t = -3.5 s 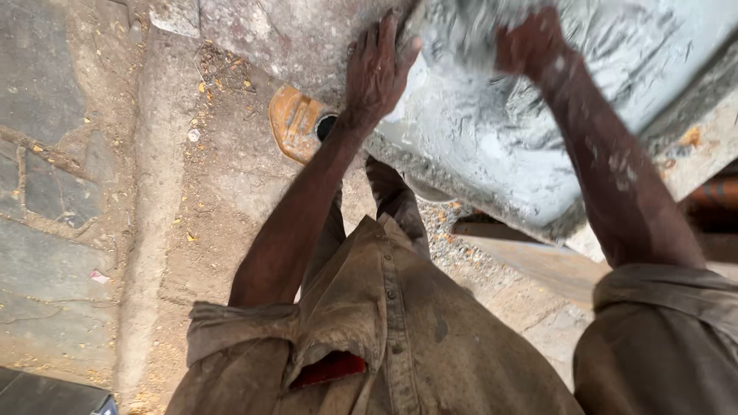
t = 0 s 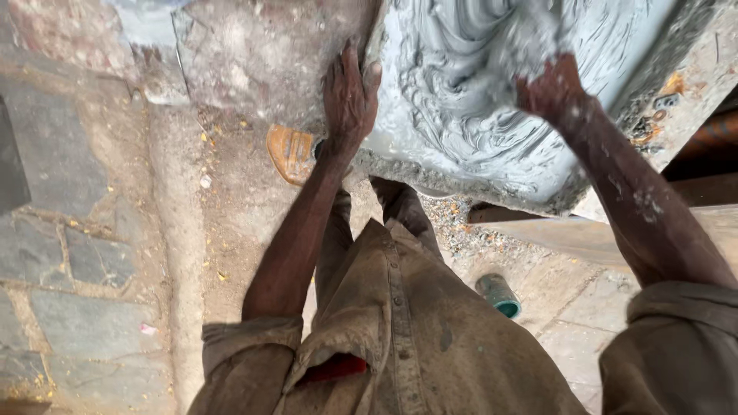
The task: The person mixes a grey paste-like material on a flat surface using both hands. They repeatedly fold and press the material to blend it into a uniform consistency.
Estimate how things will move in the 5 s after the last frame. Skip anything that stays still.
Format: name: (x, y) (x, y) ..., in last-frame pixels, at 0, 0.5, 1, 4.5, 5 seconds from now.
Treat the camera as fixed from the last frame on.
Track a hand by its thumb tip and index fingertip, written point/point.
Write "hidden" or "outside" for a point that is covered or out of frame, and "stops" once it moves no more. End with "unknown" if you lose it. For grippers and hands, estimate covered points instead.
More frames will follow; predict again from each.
grey paste: (507, 75) (495, 95) (485, 110) hidden hidden
left hand: (380, 59)/(352, 27) (372, 80)/(345, 51) (374, 67)/(344, 42) (361, 59)/(346, 42) (364, 62)/(346, 38)

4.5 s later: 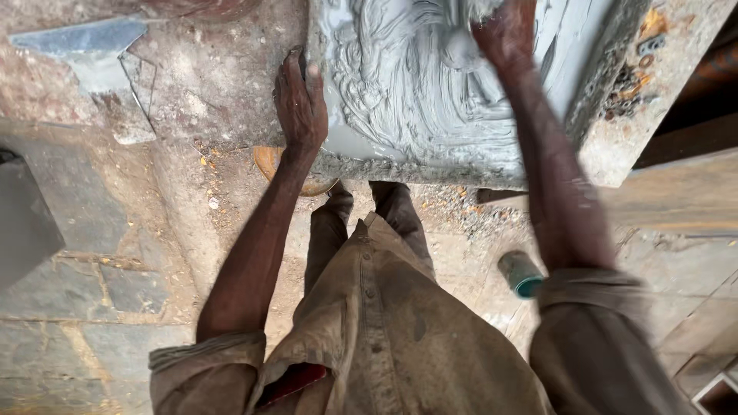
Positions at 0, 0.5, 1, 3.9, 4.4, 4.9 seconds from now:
grey paste: hidden hidden (444, 106) hidden hidden (463, 92)
left hand: (314, 59)/(299, 44) (317, 62)/(297, 40) (318, 50)/(299, 28) (319, 51)/(297, 26) unknown

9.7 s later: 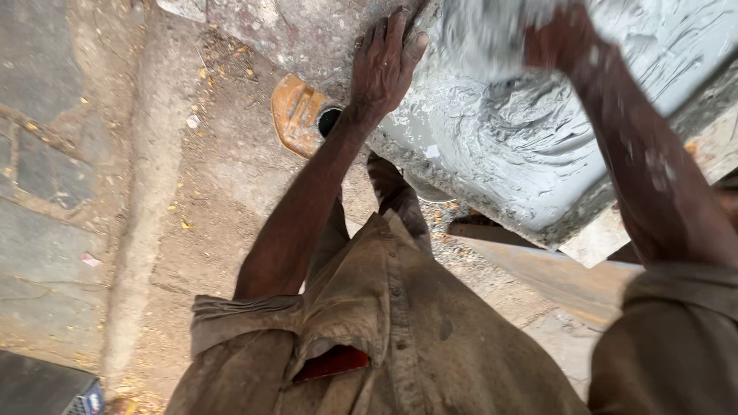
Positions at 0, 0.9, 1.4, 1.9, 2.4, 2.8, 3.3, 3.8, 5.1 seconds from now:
grey paste: (542, 98) (534, 104) (529, 92) (522, 89) (515, 86) (541, 70) (517, 87) (496, 101) (519, 82)
left hand: (429, 34)/outside (425, 36)/outside (418, 41)/(401, 5) (403, 58)/(384, 29) (401, 52)/(384, 27) (404, 49)/(387, 21) (394, 56)/(378, 26) (400, 41)/(381, 10) (388, 56)/(375, 28)
right hand: (506, 19)/outside (447, 51)/(469, 19) (549, 74)/(582, 37) unknown

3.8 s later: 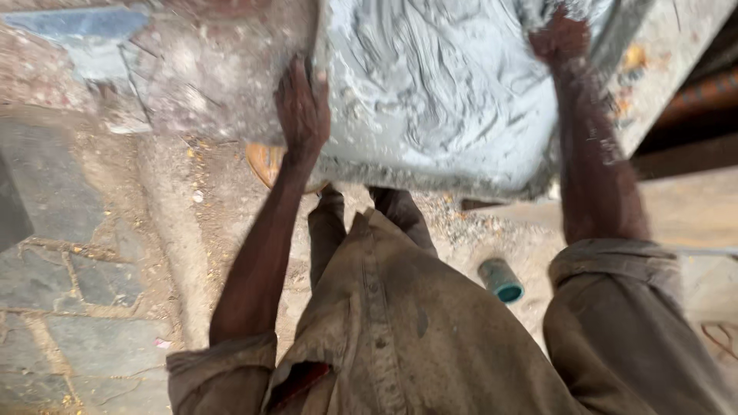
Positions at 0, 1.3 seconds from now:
grey paste: (444, 75) (455, 51)
left hand: (323, 65)/(299, 44) (319, 82)/(300, 61)
right hand: (509, 21)/outside outside

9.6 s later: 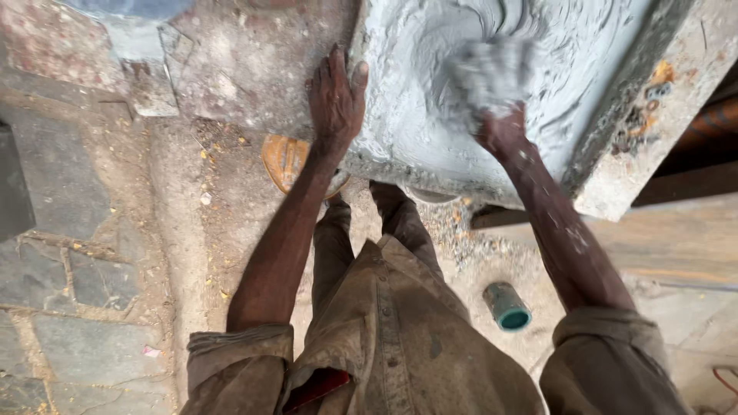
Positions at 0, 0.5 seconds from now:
left hand: (368, 53)/(339, 31) (360, 71)/(338, 56)

